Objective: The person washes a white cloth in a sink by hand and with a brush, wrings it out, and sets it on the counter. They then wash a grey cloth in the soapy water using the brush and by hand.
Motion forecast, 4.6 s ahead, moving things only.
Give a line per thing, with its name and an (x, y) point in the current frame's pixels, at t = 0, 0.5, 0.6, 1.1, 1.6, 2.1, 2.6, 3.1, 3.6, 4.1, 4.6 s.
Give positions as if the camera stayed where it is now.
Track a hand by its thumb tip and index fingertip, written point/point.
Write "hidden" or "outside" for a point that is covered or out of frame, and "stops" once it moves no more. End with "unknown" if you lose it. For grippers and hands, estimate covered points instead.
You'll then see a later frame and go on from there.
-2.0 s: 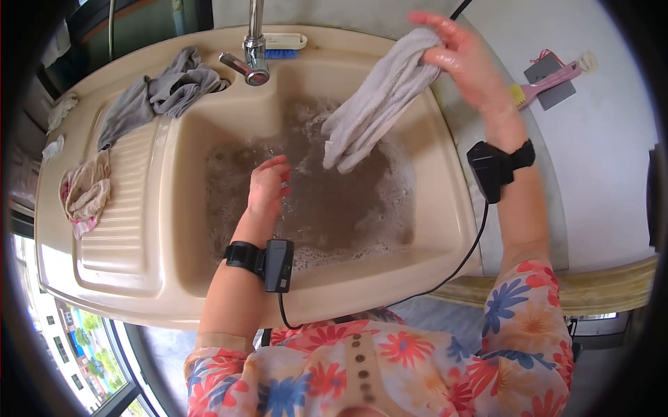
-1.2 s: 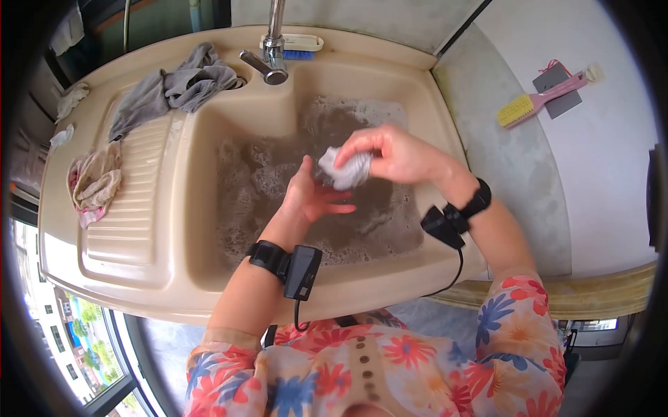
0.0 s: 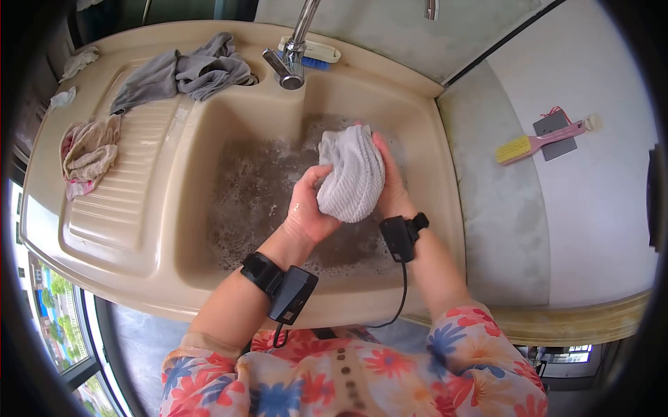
white textured cloth: (351, 174) (339, 193) (340, 191) (368, 199) (361, 211) (356, 192) (356, 223) (315, 216) (345, 198) (348, 245) (372, 293)
left hand: (324, 161)/(349, 157) (352, 216)/(337, 202) (349, 214)/(335, 201) (367, 180)/(383, 191) (366, 231)/(349, 214) (336, 154)/(346, 157) (374, 224)/(384, 216) (350, 262)/(359, 253) (322, 212)/(336, 172) (307, 235)/(341, 199) (340, 281)/(369, 236)
right hand: (381, 134)/(356, 131) (327, 173)/(328, 174) (329, 175)/(331, 177) (375, 147)/(368, 138) (352, 196)/(354, 195) (382, 181)/(387, 181) (353, 185)/(337, 188) (300, 212)/(306, 224) (354, 176)/(347, 176) (378, 245)/(378, 230) (385, 286)/(379, 268)

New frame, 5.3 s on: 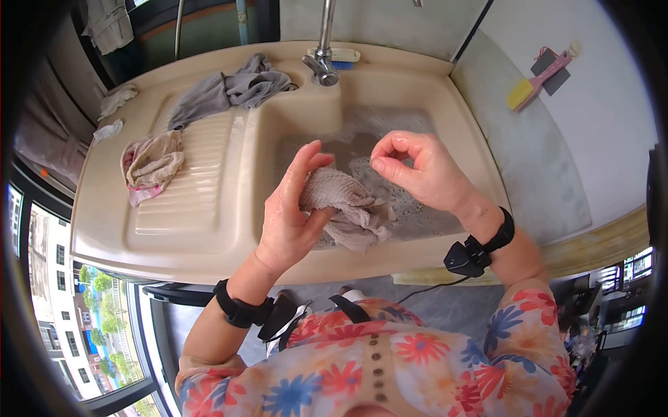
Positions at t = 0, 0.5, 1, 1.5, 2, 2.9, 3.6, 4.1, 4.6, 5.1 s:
white textured cloth: (344, 206) (274, 210) (275, 198) (243, 191) (201, 190) (199, 192) (206, 190) stops
white scrub brush with blue bristles: (340, 58) (340, 58) (340, 58) (340, 58) (340, 58) (340, 58) (340, 58) (340, 58) (335, 58) (323, 59)
left hand: (322, 210)/(316, 142) (258, 204)/(243, 137) (256, 201)/(233, 137) (223, 194)/(193, 137) (179, 188)/(153, 150) (177, 190)/(158, 153) (243, 138)/(248, 112) (312, 134)/(316, 141) (297, 135)/(298, 141) (296, 134)/(298, 140)
right hand: (376, 164)/(375, 165) (253, 180)/(260, 176) (290, 140)/(296, 145) (338, 104)/(340, 112) (340, 94)/(337, 102) (261, 141)/(266, 148) (294, 128)/(297, 134) (319, 117)/(320, 124) (348, 62)/(346, 56) (343, 66)/(338, 53)

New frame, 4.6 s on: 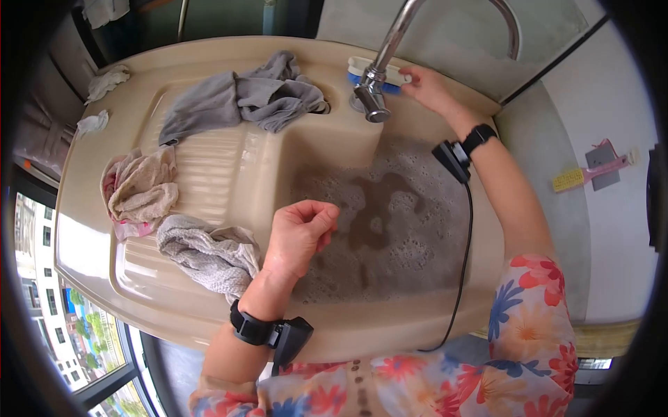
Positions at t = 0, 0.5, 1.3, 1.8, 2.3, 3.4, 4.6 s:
white textured cloth: (209, 253) (209, 253) (209, 253) (209, 253) (209, 253) (209, 253) (150, 249)
beige cloth with pink trim: (140, 191) (140, 191) (140, 191) (140, 191) (143, 187) (375, 198) (384, 263)
white scrub brush with blue bristles: (380, 75) (362, 70) (372, 223) (350, 203) (306, 89) (287, 108) (287, 108)
left hand: (337, 208)/(336, 213) (335, 207)/(335, 212) (344, 215)/(344, 214) (336, 248)/(334, 201) (135, 222)/(115, 175) (186, 234)/(188, 194) (98, 251)/(117, 240)
right hand: (400, 91)/(398, 80) (390, 90)/(386, 71) (382, 224)/(369, 213) (368, 186)/(353, 193) (315, 81)/(300, 92) (394, 205)/(386, 194) (236, 148)/(224, 118)

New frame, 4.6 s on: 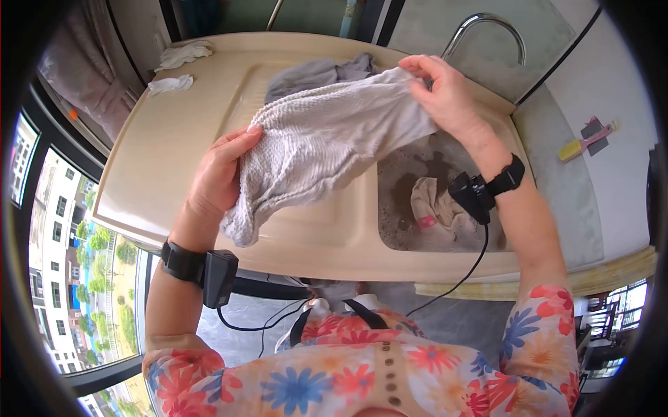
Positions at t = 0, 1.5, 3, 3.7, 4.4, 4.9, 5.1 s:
white textured cloth: (318, 141) (320, 200) (339, 159) (337, 83) (293, 66) (246, 166) (280, 226)
left hand: (260, 133)/(279, 132) (295, 242)/(296, 231) (213, 76)/(244, 48) outside outside (112, 211)/(117, 202) (175, 313)/(180, 305)
right hand: (412, 80)/(406, 65) (378, 280)/(364, 272) (518, 134)/(497, 122) (535, 14)/(518, 30) outside (422, 226)/(437, 212) (408, 311)/(415, 300)

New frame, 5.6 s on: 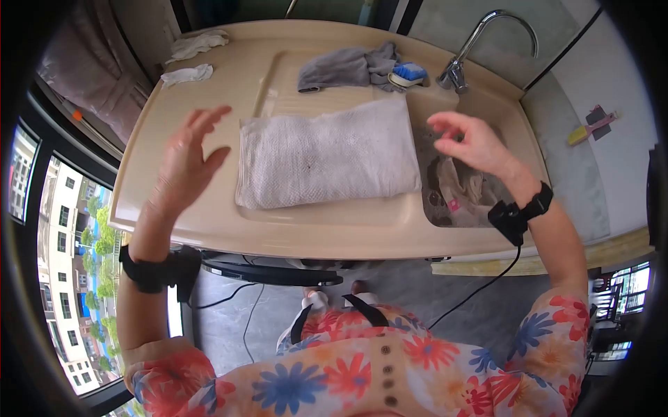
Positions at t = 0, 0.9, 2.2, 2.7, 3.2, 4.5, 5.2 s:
white textured cloth: (329, 156) (334, 130) (328, 21) (322, 3) (223, 139) (227, 134) (224, 139)
grey cloth: (350, 69) (350, 69) (350, 69) (350, 69) (342, 69) (387, 58) (297, 57)
left hand: (224, 151)/(231, 109) (227, 170)/(239, 161) (271, 18)/(274, 15) (253, 0)/outside (172, 123)/(174, 116) (176, 129)/(179, 116) (174, 138)/(177, 124)
right hand: (439, 147)/(433, 125) (427, 152)/(414, 147) (382, 25)/(382, 22) outside (364, 60)/(364, 49) (399, 52)/(406, 52) (294, 45)/(300, 45)

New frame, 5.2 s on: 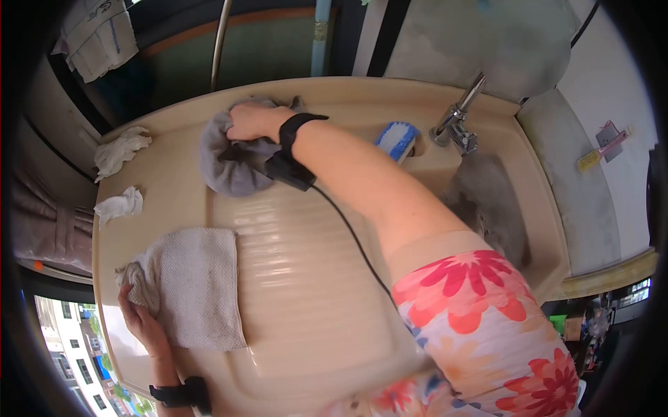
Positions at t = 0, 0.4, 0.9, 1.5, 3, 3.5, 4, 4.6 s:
white textured cloth: (188, 287) (188, 284) (189, 283) (191, 279) (212, 113) (205, 115) stops
grey cloth: (240, 151) (382, 123) (263, 160) (337, 279) (337, 279) (337, 279) (337, 279) (383, 291)
left hand: (136, 306)/(131, 288) (134, 302)/(129, 285) (132, 298)/(130, 283) (131, 293)/(130, 276) (148, 171)/(146, 153) (172, 190)/(163, 169) (191, 196)/(180, 172) (386, 335)/(401, 292)
right hand: (231, 135)/(242, 128) (391, 110)/(396, 104) (238, 189)/(236, 170) (270, 378)/(244, 343) (277, 108)/(269, 100) (251, 120)/(235, 92) (459, 261)/(443, 240) (492, 272)/(479, 247)

